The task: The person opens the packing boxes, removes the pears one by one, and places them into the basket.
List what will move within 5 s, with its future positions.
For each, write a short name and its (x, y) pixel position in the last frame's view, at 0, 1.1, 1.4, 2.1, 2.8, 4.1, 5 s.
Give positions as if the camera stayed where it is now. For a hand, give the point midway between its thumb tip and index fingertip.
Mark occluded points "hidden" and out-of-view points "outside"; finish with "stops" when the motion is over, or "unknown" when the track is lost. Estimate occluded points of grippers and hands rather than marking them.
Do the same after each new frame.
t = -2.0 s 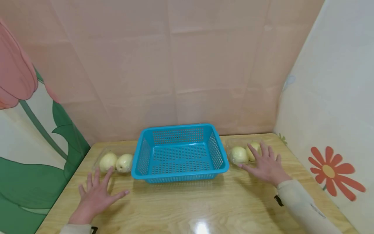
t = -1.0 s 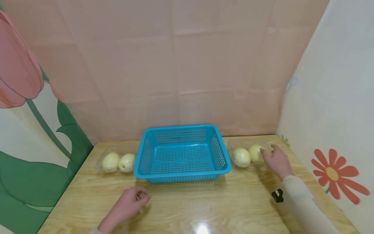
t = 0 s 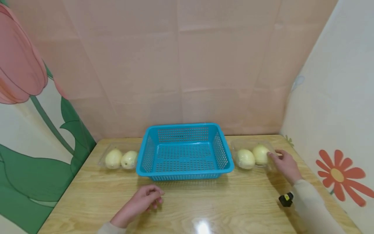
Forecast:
clear plastic clamshell box: (254, 155) (258, 174) (256, 180) (245, 193) (219, 198) (197, 194) (197, 195)
pale yellow pear: (261, 155) (264, 169) (263, 174) (251, 187) (226, 194) (206, 190) (206, 190)
pale yellow pear: (245, 159) (250, 180) (250, 187) (236, 200) (207, 203) (185, 198) (186, 198)
left hand: (169, 194) (172, 198) (173, 199) (176, 201) (182, 203) (178, 197) (179, 208)
right hand: (280, 152) (281, 164) (280, 171) (271, 186) (245, 197) (224, 194) (221, 191)

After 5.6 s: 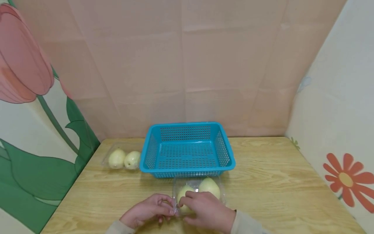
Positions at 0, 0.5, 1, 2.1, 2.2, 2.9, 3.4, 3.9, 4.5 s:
right hand: (189, 214) (184, 212) (182, 215) (185, 213) (185, 213) (181, 210) (182, 211) (191, 209) (205, 208)

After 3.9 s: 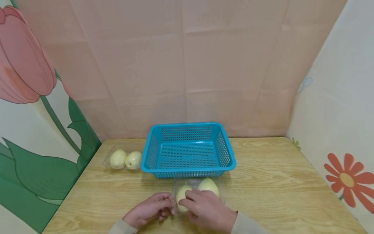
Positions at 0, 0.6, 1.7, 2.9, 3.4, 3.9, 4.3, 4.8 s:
pale yellow pear: (208, 191) (208, 191) (208, 191) (206, 195) (206, 196) (205, 197) (208, 200) (223, 195)
left hand: (181, 207) (178, 209) (177, 209) (179, 204) (179, 198) stops
right hand: (191, 209) (205, 208) (209, 197) (212, 197) (209, 196) (208, 199) (211, 202) (225, 195)

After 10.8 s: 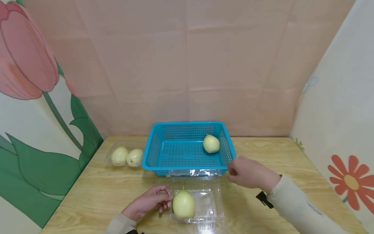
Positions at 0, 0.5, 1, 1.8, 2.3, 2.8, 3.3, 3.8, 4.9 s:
pale yellow pear: (184, 205) (184, 205) (184, 205) (184, 205) (184, 205) (184, 204) (184, 205) (184, 205) (193, 203)
right hand: (238, 178) (224, 203) (204, 201) (188, 203) (187, 203) (187, 204) (188, 207) (188, 208) (195, 205)

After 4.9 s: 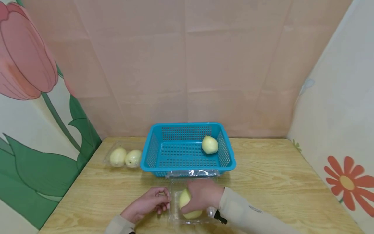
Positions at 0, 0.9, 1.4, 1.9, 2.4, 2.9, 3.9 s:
pale yellow pear: (191, 204) (210, 205) (225, 204) (238, 192) (236, 166) (224, 151) (208, 147)
right hand: (193, 205) (211, 203) (225, 202) (238, 189) (239, 164) (227, 147) (209, 144)

